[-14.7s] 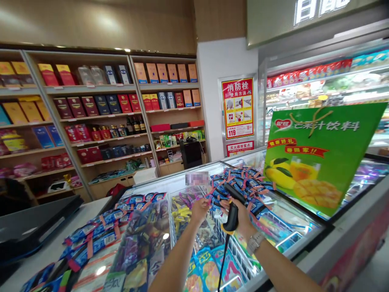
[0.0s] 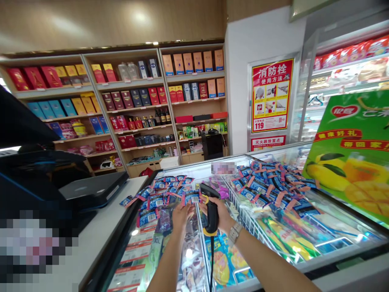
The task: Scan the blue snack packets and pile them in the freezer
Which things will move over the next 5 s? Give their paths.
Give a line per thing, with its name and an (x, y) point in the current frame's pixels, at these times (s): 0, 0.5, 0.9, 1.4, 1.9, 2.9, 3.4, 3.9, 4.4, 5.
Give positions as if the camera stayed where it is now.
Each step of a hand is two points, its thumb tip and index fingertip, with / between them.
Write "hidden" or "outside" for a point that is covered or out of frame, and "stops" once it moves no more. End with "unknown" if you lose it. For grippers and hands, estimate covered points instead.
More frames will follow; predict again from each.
black and yellow barcode scanner: (212, 211) (212, 212) (208, 212) (241, 197) (248, 191) (213, 209) (222, 202) (219, 209) (216, 206) (214, 206)
blue snack packet: (191, 199) (183, 202) (184, 203) (217, 189) (243, 179) hidden hidden hidden hidden hidden
blue snack packet: hidden hidden hidden hidden hidden (191, 194) (203, 197) (203, 202) (190, 196) (187, 196)
left hand: (192, 200)/(190, 202) (182, 201)/(179, 209) (181, 201)/(177, 212) unknown
right hand: (208, 197)/(206, 197) (202, 207)/(205, 211) (200, 214)/(207, 221) (237, 185)/(238, 187) (250, 181)/(251, 184) (208, 196)/(209, 200) (217, 191)/(218, 196) (212, 195)/(214, 200) (207, 200)/(209, 203) (206, 203)/(209, 208)

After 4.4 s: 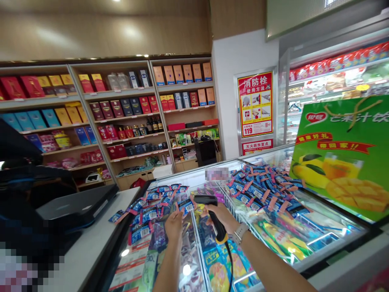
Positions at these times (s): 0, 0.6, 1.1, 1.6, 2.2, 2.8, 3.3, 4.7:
black and yellow barcode scanner: (213, 215) (211, 215) (256, 190) (257, 188) (202, 212) (191, 222) (214, 219) (220, 216)
blue snack packet: (185, 207) (182, 207) (237, 177) (245, 177) hidden hidden hidden hidden
blue snack packet: hidden hidden hidden hidden hidden (177, 213) (199, 205) (191, 205)
left hand: (185, 209)/(184, 214) (183, 209)/(182, 215) (233, 178)/(232, 178) (244, 175)/(242, 171) (158, 210)/(158, 205) (172, 211)/(174, 208) (191, 208)/(187, 201) (189, 208)/(188, 211)
right hand: (204, 209)/(205, 212) (202, 213)/(206, 218) (257, 177)/(254, 179) (261, 176)/(258, 176) (197, 197)/(196, 201) (189, 207)/(185, 212) (211, 203)/(206, 206) (209, 215)/(217, 223)

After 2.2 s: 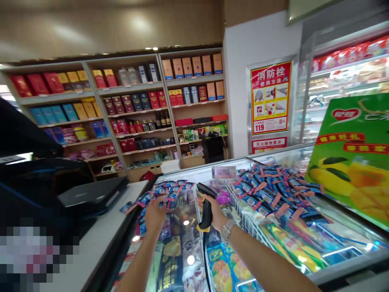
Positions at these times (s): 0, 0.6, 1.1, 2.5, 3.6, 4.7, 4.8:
black and yellow barcode scanner: (207, 209) (195, 218) (219, 217) (225, 215) hidden (176, 234) (188, 227)
blue snack packet: hidden (182, 208) (203, 201) (195, 201) (247, 185) hidden hidden
blue snack packet: hidden hidden hidden hidden hidden (160, 223) (175, 213)
left hand: (164, 203)/(164, 198) (177, 206)/(179, 202) (196, 204)/(192, 196) (194, 204)/(193, 207) (244, 188)/(243, 182) (155, 218)/(152, 227) (170, 208)/(168, 217)
right hand: (202, 194)/(201, 197) (194, 203)/(189, 207) (216, 201)/(211, 203) (213, 213)/(222, 222) unknown

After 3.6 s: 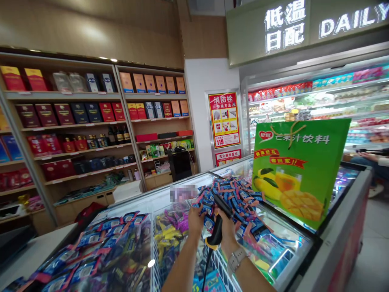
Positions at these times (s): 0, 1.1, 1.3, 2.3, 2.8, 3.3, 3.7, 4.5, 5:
black and yellow barcode scanner: hidden outside outside (163, 267) (176, 258) (216, 218) (216, 219) (129, 289) (148, 285)
blue snack packet: hidden outside (101, 285) (134, 256) (145, 247) (184, 218) (205, 202) hidden hidden
blue snack packet: hidden hidden hidden hidden hidden hidden hidden (59, 289) (125, 267)
left hand: (204, 213)/(204, 206) outside (94, 278)/outside (128, 261)/(129, 267) (141, 253)/(141, 259) unknown

